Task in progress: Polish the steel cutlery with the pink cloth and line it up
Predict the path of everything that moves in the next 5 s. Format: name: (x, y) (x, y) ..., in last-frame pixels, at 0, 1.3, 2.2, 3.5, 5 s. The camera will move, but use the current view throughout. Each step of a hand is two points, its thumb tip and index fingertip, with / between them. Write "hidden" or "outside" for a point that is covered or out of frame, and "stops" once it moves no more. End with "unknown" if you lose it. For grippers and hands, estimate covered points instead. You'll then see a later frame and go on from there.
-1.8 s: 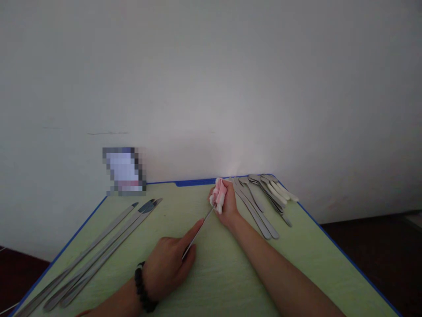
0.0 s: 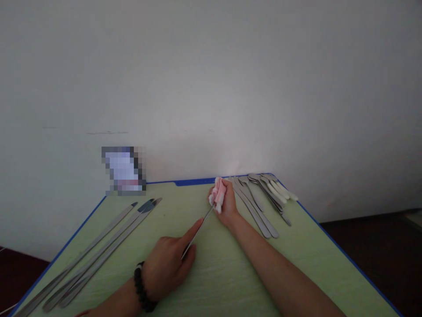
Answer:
pink cloth: (218, 194) (217, 194) (203, 199) (219, 193) (220, 193)
left hand: (193, 243)/(203, 219) (193, 243)/(203, 218) (189, 234)/(196, 213) (195, 242)/(203, 220) (196, 237)/(187, 258)
right hand: (221, 178)/(219, 186) (221, 178)/(219, 185) (206, 182)/(201, 194) (226, 174)/(221, 185) (226, 176)/(220, 184)

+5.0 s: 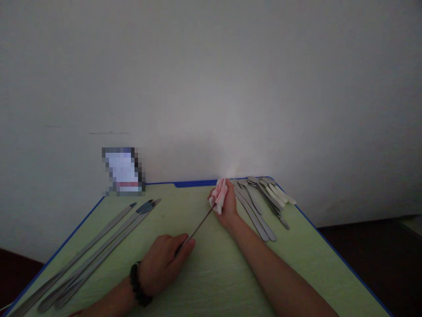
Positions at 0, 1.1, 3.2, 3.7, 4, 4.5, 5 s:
steel table knife: (202, 222) (202, 224) (198, 221) (198, 222) (198, 222) (199, 222) (195, 216)
pink cloth: (219, 195) (219, 197) (206, 202) (206, 201) (206, 202) (211, 199) (199, 203)
left hand: (194, 238)/(185, 259) (194, 243)/(185, 263) (194, 243)/(188, 256) (193, 244)/(187, 257) (194, 244)/(188, 257) (194, 243)/(188, 256) (189, 230)/(184, 253)
right hand: (225, 177)/(219, 186) (223, 180)/(219, 189) (209, 183)/(202, 196) (209, 183)/(203, 196) (209, 183)/(202, 197) (215, 181)/(210, 190) (202, 186)/(195, 205)

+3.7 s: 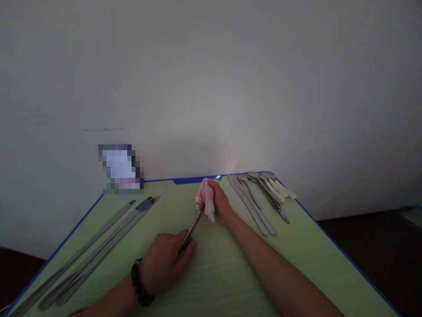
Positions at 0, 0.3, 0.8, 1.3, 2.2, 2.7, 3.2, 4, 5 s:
pink cloth: (206, 198) (206, 199) (210, 196) (199, 200) (196, 206) (220, 187) (195, 201) (213, 191) (211, 191)
left hand: (193, 240)/(188, 253) (194, 240)/(189, 253) (194, 239)/(189, 252) (189, 227)/(184, 249) (190, 228)/(188, 247) (192, 233)/(188, 256) (189, 228)/(186, 245) (195, 241)/(186, 259) (195, 244)/(186, 259)
right hand: (208, 180)/(202, 193) (208, 180)/(202, 194) (214, 177)/(209, 187) (201, 182)/(195, 202) (196, 192)/(191, 199) (228, 167)/(221, 179) (203, 179)/(194, 192) (217, 172)/(212, 181) (216, 172)/(210, 183)

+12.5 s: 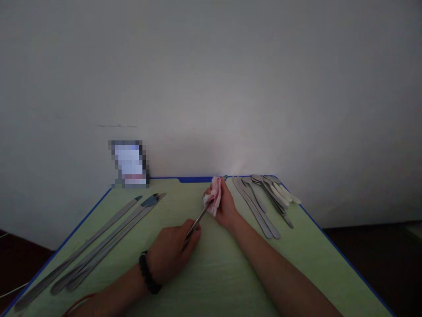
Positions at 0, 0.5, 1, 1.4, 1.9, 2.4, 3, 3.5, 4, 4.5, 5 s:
steel table knife: (204, 212) (203, 208) (207, 213) (202, 205) (207, 202) (207, 194) (207, 193) (207, 190) (204, 192) stops
pink cloth: (214, 195) (210, 197) (215, 195) (202, 200) (207, 201) (202, 206) (201, 206) (199, 208) stops
left hand: (197, 230)/(198, 233) (195, 230)/(200, 223) (200, 233)/(194, 243) (196, 228)/(193, 236) (198, 230)/(197, 239) (192, 220)/(191, 227) (192, 219)/(191, 228) (195, 220)/(192, 228) (195, 219)/(190, 232) stops
right hand: (220, 174)/(214, 188) (214, 176)/(209, 187) (218, 174)/(217, 188) (205, 183)/(201, 202) (207, 182)/(204, 200) (200, 194)/(195, 208) (196, 197)/(193, 208) (192, 201)/(192, 209) stops

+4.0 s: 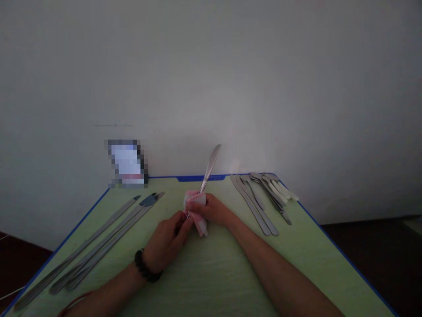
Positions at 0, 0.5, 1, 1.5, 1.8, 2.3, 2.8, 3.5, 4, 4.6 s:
steel table knife: (202, 191) (202, 191) (201, 192) (199, 192) (202, 195) (207, 202) (205, 201) (203, 195) (206, 195) (206, 190)
pink cloth: (196, 210) (196, 210) (197, 210) (197, 210) (198, 208) (205, 200) (203, 201) (199, 205) (203, 198) (199, 194)
left hand: (193, 218)/(188, 231) (193, 217)/(188, 233) (193, 220)/(188, 232) (195, 223)/(190, 234) (195, 227)/(189, 237) (195, 236)/(191, 240) (193, 235)/(196, 227) (194, 228)/(189, 236) (197, 229)/(193, 229) (189, 214)/(186, 227)
right hand: (186, 205)/(187, 212) (186, 205)/(188, 212) (188, 202)/(190, 211) (187, 201)/(191, 211) (192, 195)/(195, 206) (204, 182)/(200, 194) (204, 182)/(198, 193) (200, 185)/(195, 203) (205, 179)/(200, 198) (195, 187)/(193, 202)

